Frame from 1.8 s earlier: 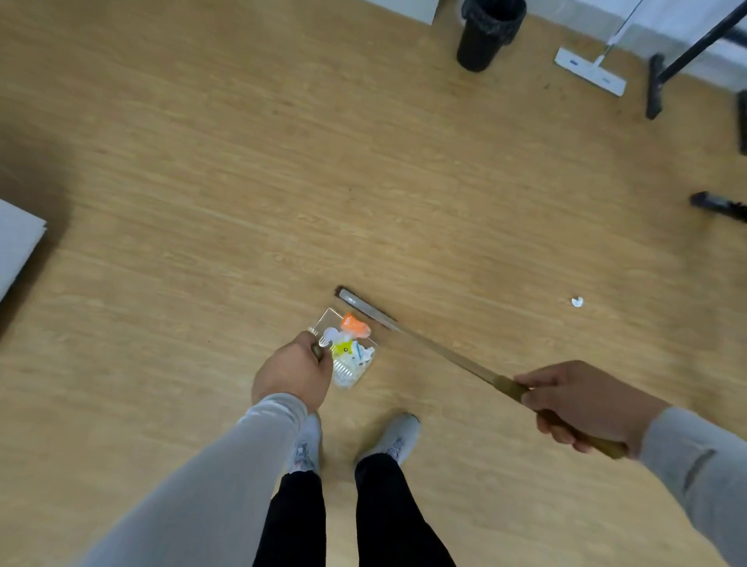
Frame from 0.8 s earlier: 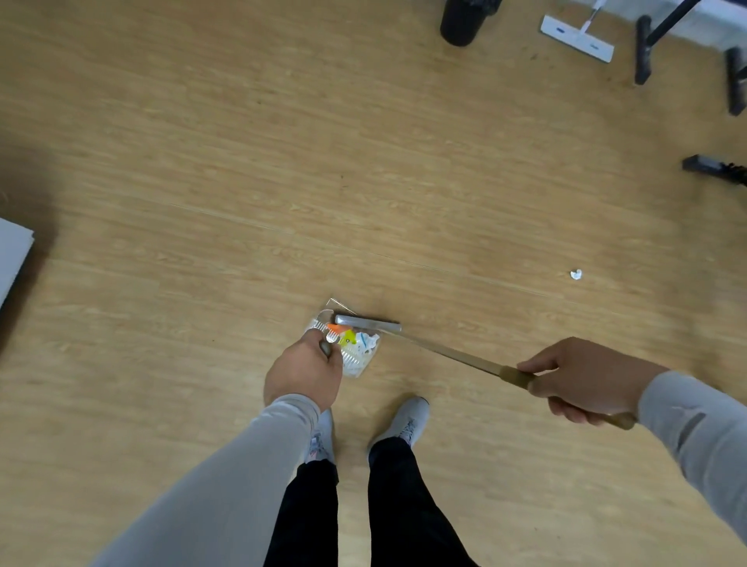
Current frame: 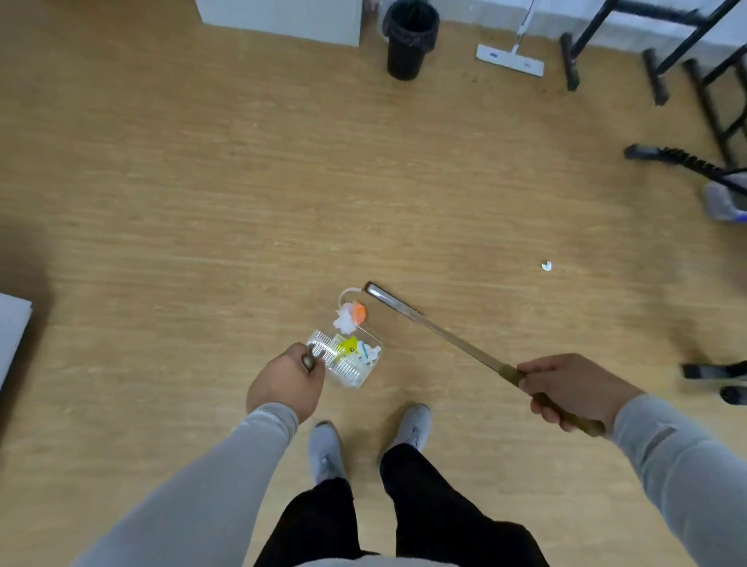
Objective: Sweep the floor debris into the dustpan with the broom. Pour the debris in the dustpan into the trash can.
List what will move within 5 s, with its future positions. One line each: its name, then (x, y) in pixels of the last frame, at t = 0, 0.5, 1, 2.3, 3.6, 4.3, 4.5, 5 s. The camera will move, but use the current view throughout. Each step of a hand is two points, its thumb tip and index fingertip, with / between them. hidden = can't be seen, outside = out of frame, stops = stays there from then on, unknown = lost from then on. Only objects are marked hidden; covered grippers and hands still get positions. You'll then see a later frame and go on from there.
broom with olive handle: (449, 338) (466, 337) (415, 289) (579, 320) (724, 205) (699, 192) (684, 190) (708, 184)
clear long-handled dustpan: (345, 354) (345, 349) (347, 329) (452, 298) (638, 169) (626, 176) stops
orange plastic wrapper: (357, 312) (375, 284) (373, 272) (451, 271) (643, 152) (627, 162) (629, 159) (623, 163)
crumpled white paper: (345, 319) (363, 304) (363, 304) (444, 291) (597, 206) (587, 210) stops
small white paper scrap: (546, 265) (546, 265) (546, 265) (546, 265) (546, 265) (546, 265) (662, 171) hidden
yellow wrapper: (348, 345) (346, 345) (347, 324) (455, 297) (641, 170) (629, 176) stops
white and blue wrapper: (368, 353) (364, 353) (363, 331) (474, 310) (655, 181) (641, 184) stops
left hand: (318, 356)/(310, 362) (325, 347)/(316, 354) (326, 327)/(317, 332) (409, 296)/(401, 298) (613, 164)/(601, 169) (620, 174)/(608, 177) stops
right hand: (530, 389)/(517, 379) (551, 391)/(535, 380) (448, 319)/(449, 335) (614, 374)/(602, 373) outside (728, 217)/(717, 217) (723, 217)/(711, 217) outside

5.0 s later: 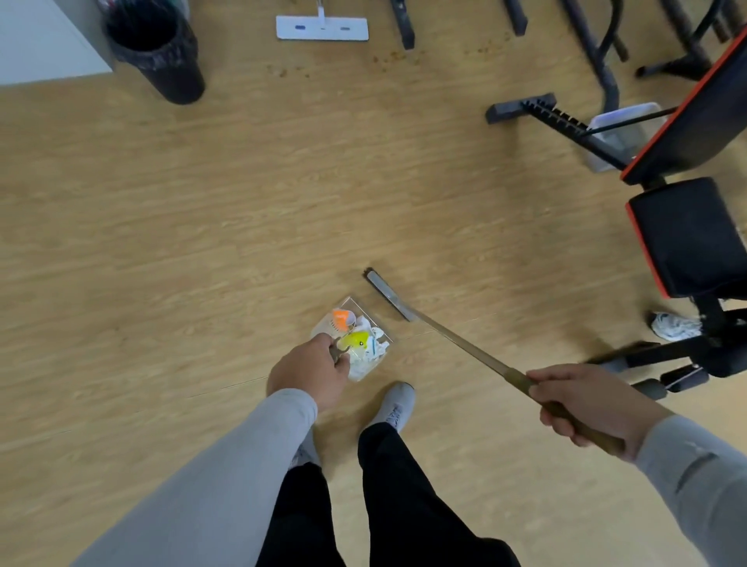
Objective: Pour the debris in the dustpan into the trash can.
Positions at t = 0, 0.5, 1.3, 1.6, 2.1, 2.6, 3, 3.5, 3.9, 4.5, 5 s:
broom with olive handle: (455, 338) (455, 279) (122, 8) outside outside outside outside outside outside outside outside
clear long-handled dustpan: (351, 340) (342, 305) outside outside outside outside outside outside outside outside outside
orange plastic wrapper: (343, 319) (331, 277) outside outside outside outside outside outside outside hidden hidden
crumpled white paper: (362, 325) (351, 284) outside outside outside outside outside outside outside outside hidden
yellow wrapper: (355, 340) (346, 302) outside outside outside outside outside outside outside (176, 70) (176, 70)
white and blue wrapper: (375, 345) (371, 306) outside outside outside outside outside outside outside outside hidden
left hand: (342, 349)/(334, 351) (285, 310)/(273, 321) outside outside outside outside outside outside outside outside outside
right hand: (536, 394)/(526, 383) (521, 325)/(510, 325) (192, 41)/(195, 55) outside outside outside outside outside outside outside outside

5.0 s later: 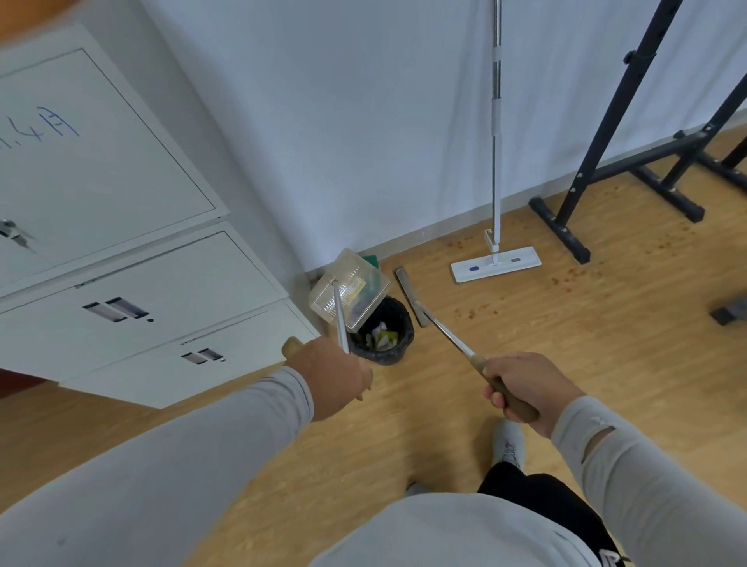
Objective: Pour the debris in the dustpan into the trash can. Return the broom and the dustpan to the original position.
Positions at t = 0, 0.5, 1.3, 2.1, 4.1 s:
broom with olive handle: (452, 337) (459, 339) (560, 260) (563, 190) (469, 167)
clear long-handled dustpan: (349, 291) (361, 294) (441, 241) (467, 230) (453, 234)
left hand: (327, 379)/(349, 375) (336, 383)/(352, 374) (374, 201)/(363, 215) (447, 225)/(442, 235) (487, 227)/(469, 229)
right hand: (489, 375)/(479, 373) (498, 376)/(487, 377) (610, 279)/(589, 282) (598, 151)/(579, 155) (471, 159)/(473, 167)

